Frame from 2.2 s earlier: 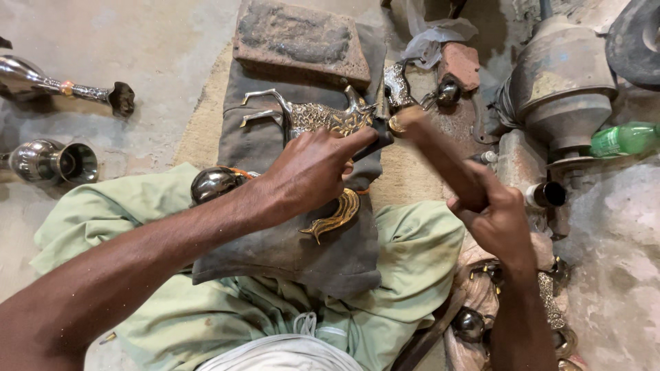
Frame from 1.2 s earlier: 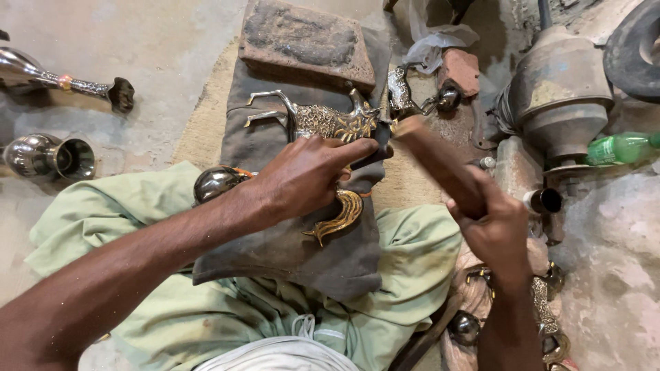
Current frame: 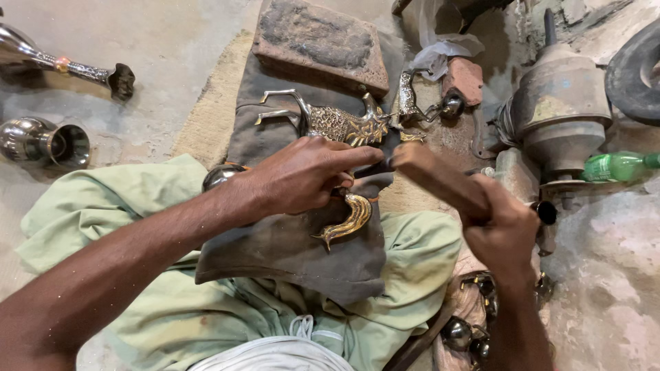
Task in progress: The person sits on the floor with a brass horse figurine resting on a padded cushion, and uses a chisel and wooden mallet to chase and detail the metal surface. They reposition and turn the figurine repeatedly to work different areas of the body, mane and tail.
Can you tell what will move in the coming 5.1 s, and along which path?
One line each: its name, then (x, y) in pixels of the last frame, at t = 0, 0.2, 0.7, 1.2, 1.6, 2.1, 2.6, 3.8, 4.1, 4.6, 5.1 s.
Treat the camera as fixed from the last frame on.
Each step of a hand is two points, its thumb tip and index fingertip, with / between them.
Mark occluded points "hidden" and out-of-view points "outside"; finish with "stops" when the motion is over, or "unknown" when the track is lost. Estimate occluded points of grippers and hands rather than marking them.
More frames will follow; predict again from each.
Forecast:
wooden mallet stick: (443, 182) (438, 181) (493, 167) (513, 160) (520, 157) (431, 169) (485, 136) (460, 111) (490, 103) (447, 105) (409, 146)
dark steel chisel: (371, 170) (367, 170) (365, 168) (366, 167) (366, 165) (357, 161) (349, 154) (336, 149) (334, 148) (330, 149) (328, 149)
left hand: (348, 183)/(382, 153) (335, 182)/(378, 152) (334, 182)/(372, 152) (336, 181)/(373, 153) (333, 182)/(369, 152) (324, 175)/(364, 147) (330, 172)/(355, 140) (325, 168)/(341, 134) (327, 169)/(339, 132) (321, 170)/(335, 132) (315, 173)/(332, 138)
right hand: (454, 204)/(471, 177) (455, 202)/(469, 185) (456, 196)/(467, 191) (458, 199)/(466, 196) (451, 201)/(464, 183) (450, 195)/(463, 178) (445, 186)/(457, 186) (443, 172)/(453, 154) (440, 171)/(451, 152) (433, 174)/(449, 162) (430, 181)/(445, 163)

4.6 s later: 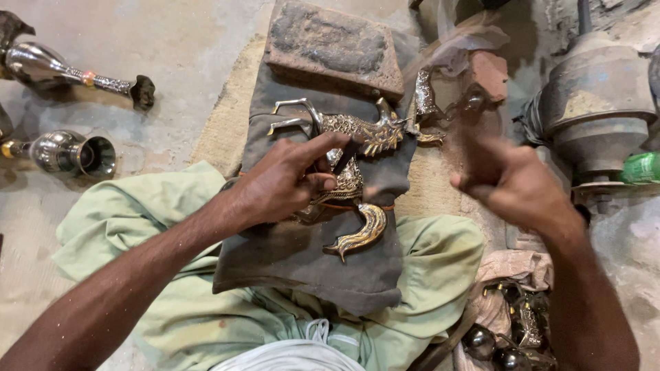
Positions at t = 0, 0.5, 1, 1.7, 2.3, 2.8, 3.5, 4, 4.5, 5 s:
wooden mallet stick: (469, 108) (427, 152) (492, 158) (471, 150) (525, 102) (471, 147) (527, 107) (476, 154) (463, 159) (474, 168)
dark steel chisel: (344, 160) (342, 160) (343, 139) (343, 137) (344, 135) (347, 137) (349, 137) (352, 137) (357, 146) (366, 154)
left hand: (335, 182)/(349, 143) (329, 185)/(346, 149) (335, 162)/(357, 120) (334, 165)/(355, 123) (331, 165)/(355, 119) (333, 168)/(358, 120) (335, 169)/(358, 117) (334, 170)/(358, 123) (335, 176)/(368, 127) (342, 183)/(380, 151)
right hand: (454, 181)/(471, 168) (451, 190)/(466, 169) (464, 221)/(489, 190) (512, 201)/(523, 141) (521, 194)/(527, 133) (515, 201)/(519, 145) (520, 200)/(523, 163) (503, 209)/(504, 153) (497, 210)/(508, 159) (486, 219)/(509, 181)

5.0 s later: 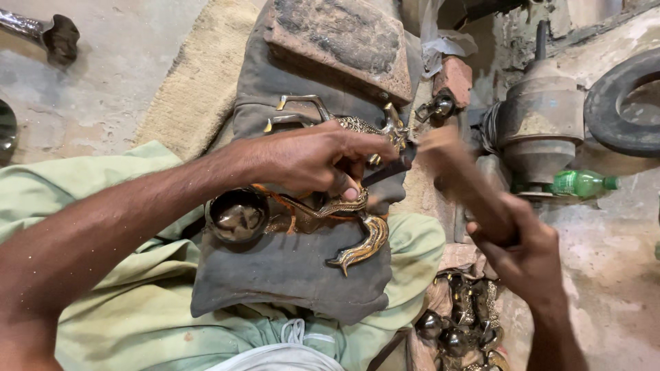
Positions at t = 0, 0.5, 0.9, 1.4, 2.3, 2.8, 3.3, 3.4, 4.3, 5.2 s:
wooden mallet stick: (467, 185) (521, 200) (517, 198) (472, 204) (457, 218) (537, 230) (491, 238) (445, 233) (501, 221) (456, 214)
dark steel chisel: (387, 171) (387, 181) (387, 184) (387, 188) (385, 196) (386, 198) (383, 205) (385, 194) (392, 192) (391, 181)
left hand: (361, 201)/(399, 168) (361, 209)/(401, 172) (359, 210)/(402, 177) (354, 212)/(400, 176) (352, 218)/(397, 185) (353, 222)/(400, 193) (350, 228)/(396, 200) (361, 210)/(396, 183) (363, 215)/(407, 179) (368, 206)/(410, 171)
right hand: (473, 233)/(499, 202) (452, 237)/(469, 219) (452, 232)/(473, 215) (444, 238)/(462, 221) (443, 250)/(462, 240) (443, 254)/(473, 231) (430, 265)/(450, 250) (434, 267)/(459, 256) (459, 264)/(481, 239) (462, 257)/(483, 231)

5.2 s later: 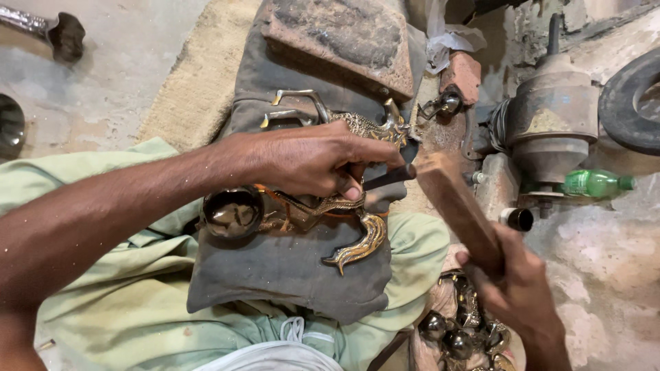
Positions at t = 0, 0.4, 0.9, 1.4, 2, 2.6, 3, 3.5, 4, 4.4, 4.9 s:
wooden mallet stick: (459, 213) (470, 204) (507, 175) (561, 143) (483, 158) (572, 124) (557, 146) (463, 191) (517, 186) (512, 189) (462, 183)
dark steel chisel: (388, 178) (388, 173) (387, 165) (381, 157) (374, 151) (376, 153) (378, 157) (379, 160) (382, 162) (382, 161) (379, 154)
left hand: (364, 204)/(408, 167) (367, 201)/(406, 160) (371, 194)/(403, 155) (365, 182)/(394, 143) (361, 179)/(374, 145) (362, 175)/(392, 138) (363, 177)/(393, 143) (358, 174)/(399, 152) (350, 172)/(398, 148) (358, 171)/(398, 147) (352, 163)/(398, 141)
right hand: (464, 257)/(486, 231) (470, 251)/(487, 227) (482, 235)/(502, 198) (494, 228)/(522, 190) (506, 217)/(514, 170) (501, 220)/(528, 180) (493, 226)/(522, 192) (482, 233)/(510, 206) (473, 235)/(506, 208) (472, 236)/(496, 215) (474, 225)/(504, 199)

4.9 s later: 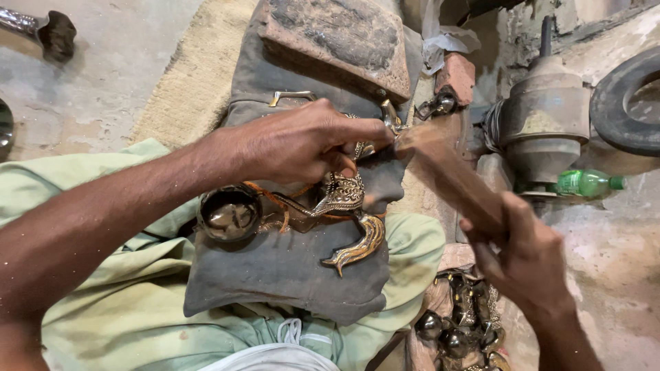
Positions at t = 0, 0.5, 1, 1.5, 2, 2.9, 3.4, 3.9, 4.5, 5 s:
wooden mallet stick: (459, 183) (515, 150) (506, 119) (484, 127) (546, 99) (478, 105) (461, 151) (565, 147) (444, 174) (461, 174)
dark steel chisel: (377, 156) (379, 146) (378, 135) (377, 130) (375, 127) (371, 126) (369, 128) (370, 131) (364, 136) (385, 164)
left hand: (351, 164)/(396, 143) (360, 168)/(396, 133) (353, 159)/(398, 118) (350, 155)/(393, 109) (351, 152)/(391, 110) (347, 146)/(384, 111) (336, 132)/(369, 118) (339, 137)/(379, 120) (332, 139)/(382, 126) (360, 177)/(401, 152)
right hand: (471, 226)/(501, 200) (482, 207)/(520, 169) (484, 179)/(501, 150) (489, 174)/(500, 153) (489, 178)/(502, 153) (481, 186)/(501, 155) (464, 192)/(498, 166) (463, 204)/(510, 177) (459, 222)/(488, 184) (440, 223)/(470, 189)

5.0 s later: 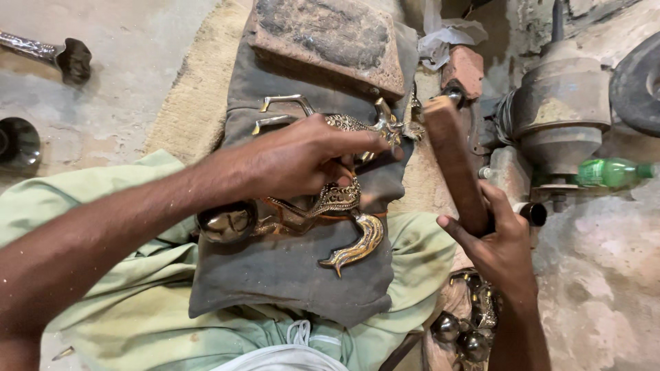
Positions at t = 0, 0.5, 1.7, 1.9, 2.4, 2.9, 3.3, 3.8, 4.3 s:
wooden mallet stick: (457, 167) (541, 163) (484, 194) (462, 196) (451, 204) (344, 354) stops
dark steel chisel: (376, 161) (380, 165) (384, 172) (385, 173) (389, 164) (272, 25) (262, 178) hidden hidden
brass horse figurine: (340, 188) (340, 188) (340, 188) (340, 188) (340, 188) (340, 188) (332, 189) (312, 245) (310, 222)
left hand: (352, 175)/(391, 148) (352, 177)/(396, 154) (350, 177)/(390, 163) (345, 171)/(401, 162) (353, 155)/(411, 144) (293, 73)/(302, 45) (258, 233)/(225, 186) (290, 352)/(266, 306) (286, 320)/(293, 305)
right hand: (443, 219)/(474, 183) (484, 210)/(515, 192) (467, 230)/(496, 218) (458, 239)/(490, 224) (442, 250)/(468, 229) (399, 262)/(400, 252) (344, 244)/(371, 207) (392, 204)/(406, 177) (319, 130)/outside

